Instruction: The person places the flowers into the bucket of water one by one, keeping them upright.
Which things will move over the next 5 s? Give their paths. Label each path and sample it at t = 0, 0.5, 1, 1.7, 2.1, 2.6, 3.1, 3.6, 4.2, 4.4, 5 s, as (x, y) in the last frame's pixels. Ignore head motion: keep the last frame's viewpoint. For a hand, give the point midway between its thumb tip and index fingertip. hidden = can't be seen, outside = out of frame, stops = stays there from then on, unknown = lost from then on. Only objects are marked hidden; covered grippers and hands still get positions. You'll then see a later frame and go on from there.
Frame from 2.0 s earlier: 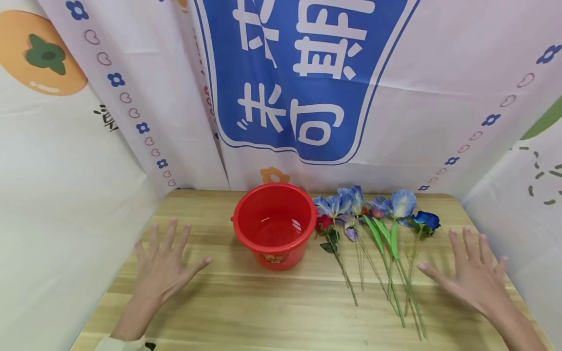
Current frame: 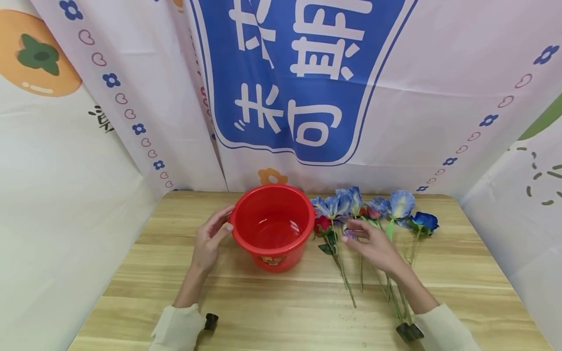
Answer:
blue iris flower: (331, 211) (331, 211) (330, 210) (333, 208) (337, 198) (337, 189) (330, 179) (316, 161) (296, 143) (289, 142) (275, 157)
right hand: (337, 228) (331, 227) (327, 233) (328, 234) (333, 225) (330, 216) (325, 210) (312, 194) (291, 174) (284, 173) (271, 186)

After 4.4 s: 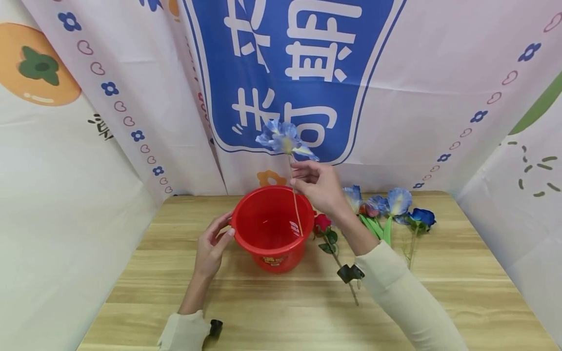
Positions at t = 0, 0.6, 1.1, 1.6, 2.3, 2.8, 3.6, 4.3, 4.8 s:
blue iris flower: (286, 143) (273, 159) (260, 174) (257, 180) (258, 186) stops
right hand: (282, 174) (270, 187) (260, 200) (256, 207) (260, 207) (297, 194) (351, 206) (354, 216) (350, 222)

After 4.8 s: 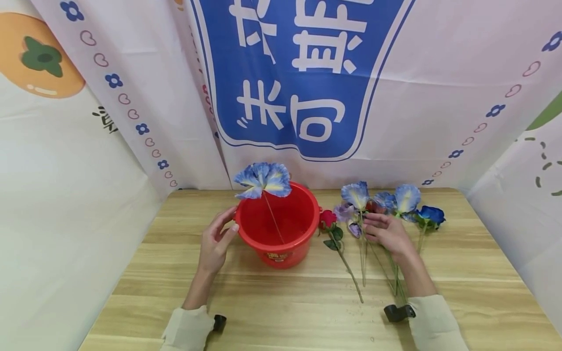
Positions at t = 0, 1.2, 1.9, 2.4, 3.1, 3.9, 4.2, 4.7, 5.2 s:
blue iris flower: (357, 197) (355, 196) (361, 185) (355, 176) (342, 143) (316, 127) (305, 127) (295, 138) (287, 151)
right hand: (356, 220) (353, 222) (354, 213) (348, 207) (334, 180) (305, 164) (296, 164) (287, 173) (280, 184)

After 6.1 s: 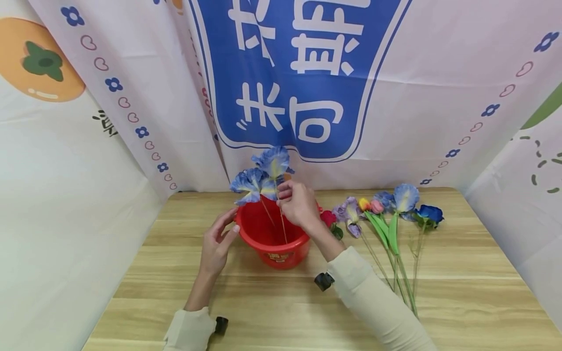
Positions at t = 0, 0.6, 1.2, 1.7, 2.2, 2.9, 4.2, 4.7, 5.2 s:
blue iris flower: (275, 164) (287, 177) stops
red rose: (329, 220) (329, 220) (329, 220) (329, 220) (329, 220) (329, 220) (329, 220) (331, 222) (333, 207)
right hand: (270, 196) (268, 201) (272, 201) (294, 195) (332, 195) (344, 218) (330, 242) (331, 246) (338, 231)

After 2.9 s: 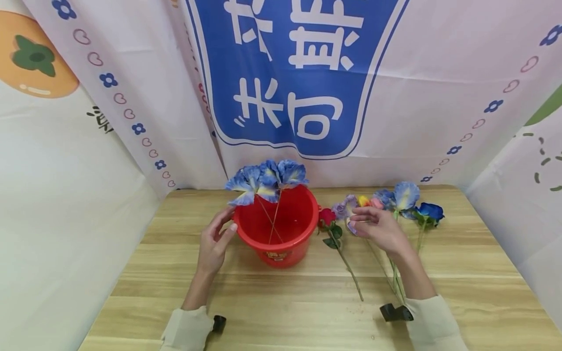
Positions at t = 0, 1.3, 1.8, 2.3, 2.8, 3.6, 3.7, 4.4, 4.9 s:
red rose: (328, 221) (328, 221) (330, 222) (332, 206) (344, 176) (336, 150) (334, 147) (313, 132) (286, 140)
right hand: (344, 217) (329, 241) (330, 244) (337, 230) (341, 204) (328, 182) (326, 179) (304, 165) (280, 171)

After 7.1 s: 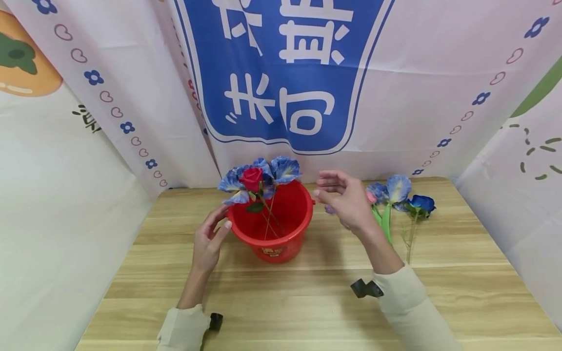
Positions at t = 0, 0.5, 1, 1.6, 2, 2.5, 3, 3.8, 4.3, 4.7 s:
pink tulip with green leaves: (385, 224) (385, 224) (385, 224) (385, 224) (385, 224) (380, 227) (382, 225) (381, 214) (375, 213) (369, 197)
right hand: (308, 184) (348, 193) (372, 206) (382, 222) (381, 227) (376, 235) (378, 235) (376, 222) (371, 216) (364, 201)

